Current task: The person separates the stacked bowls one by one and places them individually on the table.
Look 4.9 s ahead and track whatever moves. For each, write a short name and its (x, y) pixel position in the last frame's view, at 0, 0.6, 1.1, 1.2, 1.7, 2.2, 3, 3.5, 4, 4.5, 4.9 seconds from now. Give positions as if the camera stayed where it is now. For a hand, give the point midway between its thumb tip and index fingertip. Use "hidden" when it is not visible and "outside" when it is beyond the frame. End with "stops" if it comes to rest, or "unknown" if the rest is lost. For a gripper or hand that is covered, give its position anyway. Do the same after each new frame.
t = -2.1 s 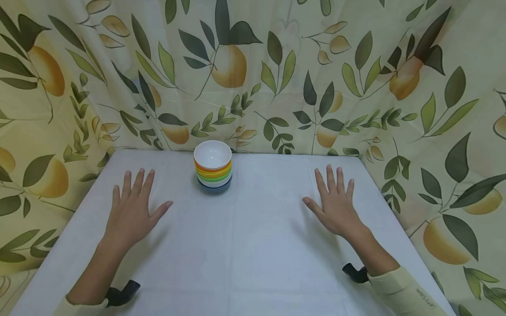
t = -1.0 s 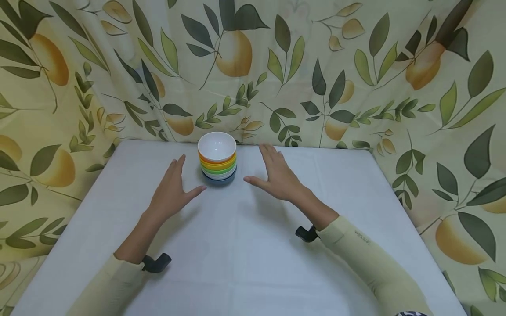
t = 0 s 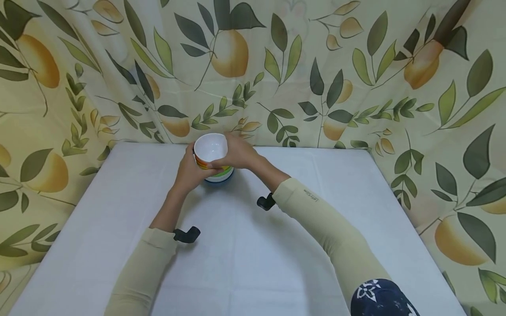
white plastic bowl: (212, 148) (212, 148) (210, 146) (210, 144) (227, 135) (251, 141) (253, 167) stops
orange plastic bowl: (206, 163) (206, 163) (206, 163) (206, 163) (206, 163) (206, 163) (206, 163) (206, 163) (206, 163) (210, 147) (212, 145)
left hand: (219, 154) (221, 163) (222, 167) (222, 168) stops
right hand: (224, 150) (222, 151) (221, 148) (221, 146) (239, 135) (261, 142) (266, 167) (265, 161) (235, 146) (221, 151) (221, 147)

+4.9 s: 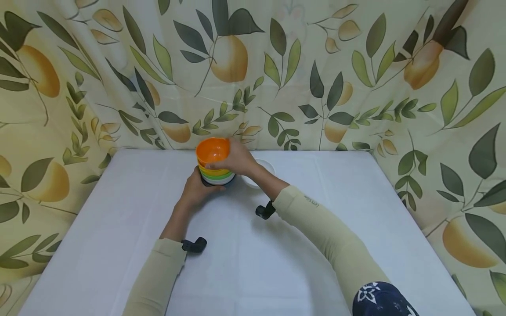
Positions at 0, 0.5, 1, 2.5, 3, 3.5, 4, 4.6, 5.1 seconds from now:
orange plastic bowl: (213, 151) (224, 145) (260, 145) (292, 172) stops
yellow plastic bowl: (207, 169) (207, 169) (207, 169) (207, 169) (207, 169) (207, 169) (207, 169) (207, 169) (221, 158)
right hand: (223, 152) (235, 144) (269, 144) (305, 172) (306, 170) (287, 148) (250, 145) (231, 154) (226, 161)

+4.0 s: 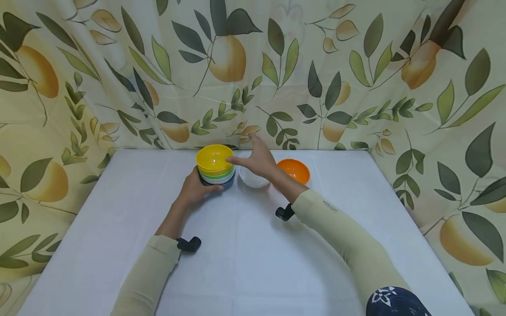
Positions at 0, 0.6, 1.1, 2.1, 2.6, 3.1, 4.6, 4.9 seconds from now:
yellow plastic bowl: (215, 158) (215, 158) (216, 157) (216, 157) (214, 158) (216, 152) (323, 153) (329, 164)
right hand: (248, 145) (230, 153) (225, 160) (225, 158) (224, 159) (227, 152) (332, 151) (340, 164)

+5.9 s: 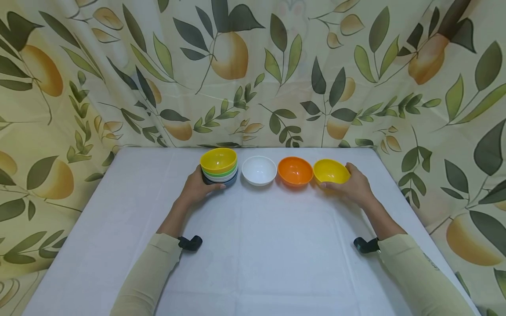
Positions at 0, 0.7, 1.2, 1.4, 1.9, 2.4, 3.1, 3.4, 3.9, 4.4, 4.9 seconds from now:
yellow plastic bowl: (218, 160) (218, 160) (218, 160) (218, 160) (218, 160) (217, 160) (220, 157) (218, 155) (216, 166) (221, 187) (225, 200)
right hand: (344, 172) (312, 155) (267, 147) (257, 146) (235, 152) (228, 161) (231, 157) (230, 155) (229, 164) (232, 185) (234, 198)

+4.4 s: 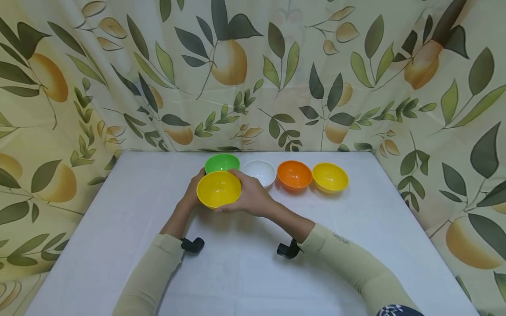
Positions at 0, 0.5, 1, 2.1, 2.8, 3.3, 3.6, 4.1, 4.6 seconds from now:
yellow plastic bowl: (219, 190) (224, 202) (225, 206) (224, 212) stops
right hand: (231, 189) (233, 201) (234, 207) (236, 210) (239, 205) (232, 186) (229, 166) (227, 158) (228, 165)

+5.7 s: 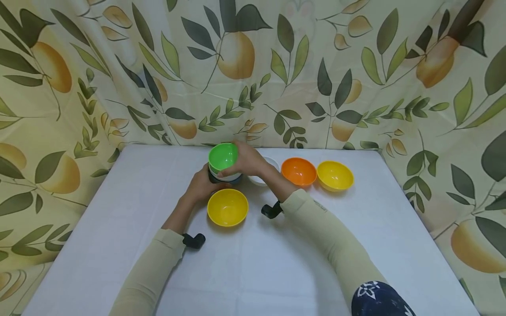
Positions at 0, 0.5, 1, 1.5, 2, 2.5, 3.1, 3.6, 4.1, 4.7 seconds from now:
green plastic bowl: (224, 157) (231, 160) (245, 172) (256, 187) (262, 195) (264, 202) stops
right hand: (232, 160) (240, 161) (255, 172) (264, 189) (271, 196) (272, 202) (273, 204) stops

